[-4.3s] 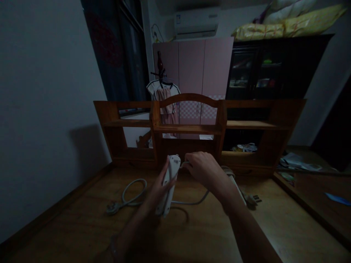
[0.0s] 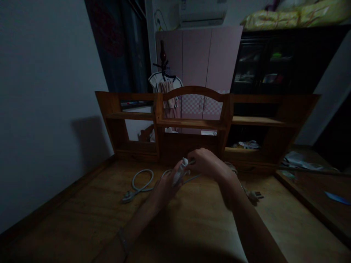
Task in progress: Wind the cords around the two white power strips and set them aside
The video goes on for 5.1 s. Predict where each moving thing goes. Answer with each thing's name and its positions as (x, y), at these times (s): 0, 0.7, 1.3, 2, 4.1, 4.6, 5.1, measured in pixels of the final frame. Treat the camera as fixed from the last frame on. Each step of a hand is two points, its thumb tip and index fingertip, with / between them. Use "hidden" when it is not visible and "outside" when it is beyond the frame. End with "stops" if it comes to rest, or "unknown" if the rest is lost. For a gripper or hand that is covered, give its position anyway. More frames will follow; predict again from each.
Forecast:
white power strip with grey cord: (179, 173) (192, 191) (192, 185) (163, 173) (164, 155) (165, 170) (175, 168)
right hand: (187, 168)/(190, 167) (195, 187)/(199, 176) (189, 171)/(193, 170) (178, 163)/(179, 166) (182, 170)/(180, 158) (185, 159)/(185, 161) (187, 164)/(190, 168)

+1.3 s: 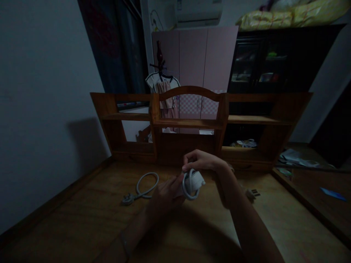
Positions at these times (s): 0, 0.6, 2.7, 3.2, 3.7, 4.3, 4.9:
white power strip with grey cord: (188, 185) (159, 174) (159, 155) (161, 170) (171, 168) (182, 182) (183, 183)
left hand: (183, 194)/(182, 176) (162, 165)/(156, 159) (162, 151)/(152, 139) (167, 163)/(159, 154) (176, 173)/(168, 156) (181, 190)/(185, 171) (181, 192)/(176, 170)
right hand: (184, 170)/(188, 170) (174, 163)/(175, 166) (177, 169)/(176, 158) (180, 159)/(181, 160) (182, 163)/(186, 168) (185, 184)/(187, 176) (181, 169)/(181, 171)

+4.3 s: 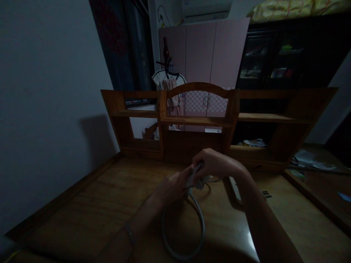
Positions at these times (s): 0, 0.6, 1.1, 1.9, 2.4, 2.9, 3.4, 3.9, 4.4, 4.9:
white power strip with grey cord: (190, 180) (191, 180) (166, 169) (166, 167) (171, 162) (191, 176) (187, 173) (173, 169) (168, 171) (169, 165)
left hand: (189, 188)/(193, 169) (188, 189)/(183, 168) (171, 161)/(166, 156) (171, 161)/(165, 154) (174, 167)/(166, 154) (188, 183)/(187, 172) (187, 181)/(177, 162) (179, 166)/(172, 160) (172, 162)/(173, 164) (175, 163)/(169, 157)
right hand: (194, 181)/(196, 174) (190, 166)/(189, 168) (186, 159)/(185, 162) (191, 158)/(191, 158) (181, 162)/(182, 165) (190, 164)/(191, 163) (189, 156)/(185, 159) (185, 159)/(184, 163) (185, 159)/(185, 161) (185, 163)/(186, 164)

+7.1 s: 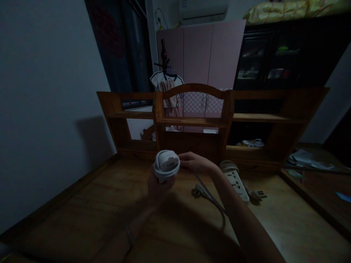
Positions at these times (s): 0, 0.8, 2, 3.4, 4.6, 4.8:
white power strip with grey cord: (166, 169) (156, 169) (159, 169) (183, 185) (170, 164) (163, 163)
left hand: (174, 175)/(164, 165) (155, 159)/(161, 163) (157, 158)/(167, 164) unknown
right hand: (176, 163)/(177, 169) (186, 157)/(183, 158) (203, 164)/(201, 163) (178, 174)/(180, 171) (177, 167)/(173, 158) (177, 166)/(171, 155)

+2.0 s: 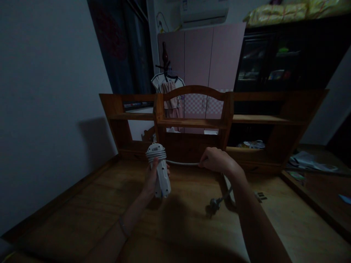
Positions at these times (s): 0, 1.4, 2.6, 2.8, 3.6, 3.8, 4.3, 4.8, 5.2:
white power strip with grey cord: (159, 170) (183, 186) (170, 165) (163, 164) (162, 171) (161, 169) (156, 169) (173, 165) (182, 183)
right hand: (202, 165)/(201, 164) (178, 175)/(180, 172) (177, 168)/(173, 159) (177, 167)/(171, 157) (178, 166)/(180, 168) (179, 166)/(181, 167) (181, 166)/(179, 165) (174, 181)/(169, 185) (183, 181)/(177, 180)

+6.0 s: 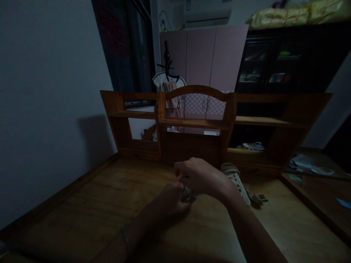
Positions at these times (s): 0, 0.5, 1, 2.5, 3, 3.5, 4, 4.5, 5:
white power strip with grey cord: (186, 191) (195, 196) (200, 202) (170, 175) (165, 176) (166, 172) (168, 169) (162, 170) (162, 168)
left hand: (192, 200)/(190, 194) (193, 199)/(197, 190) (191, 200)/(204, 196) (172, 165)/(174, 169) (166, 161)/(171, 166) unknown
right hand: (186, 179)/(179, 177) (198, 187)/(202, 182) (209, 191)/(202, 182) (179, 177)/(185, 176) (174, 168)/(171, 160) (164, 171)/(166, 156) (168, 166)/(172, 158) (168, 165)/(170, 164) (169, 162)/(170, 160)

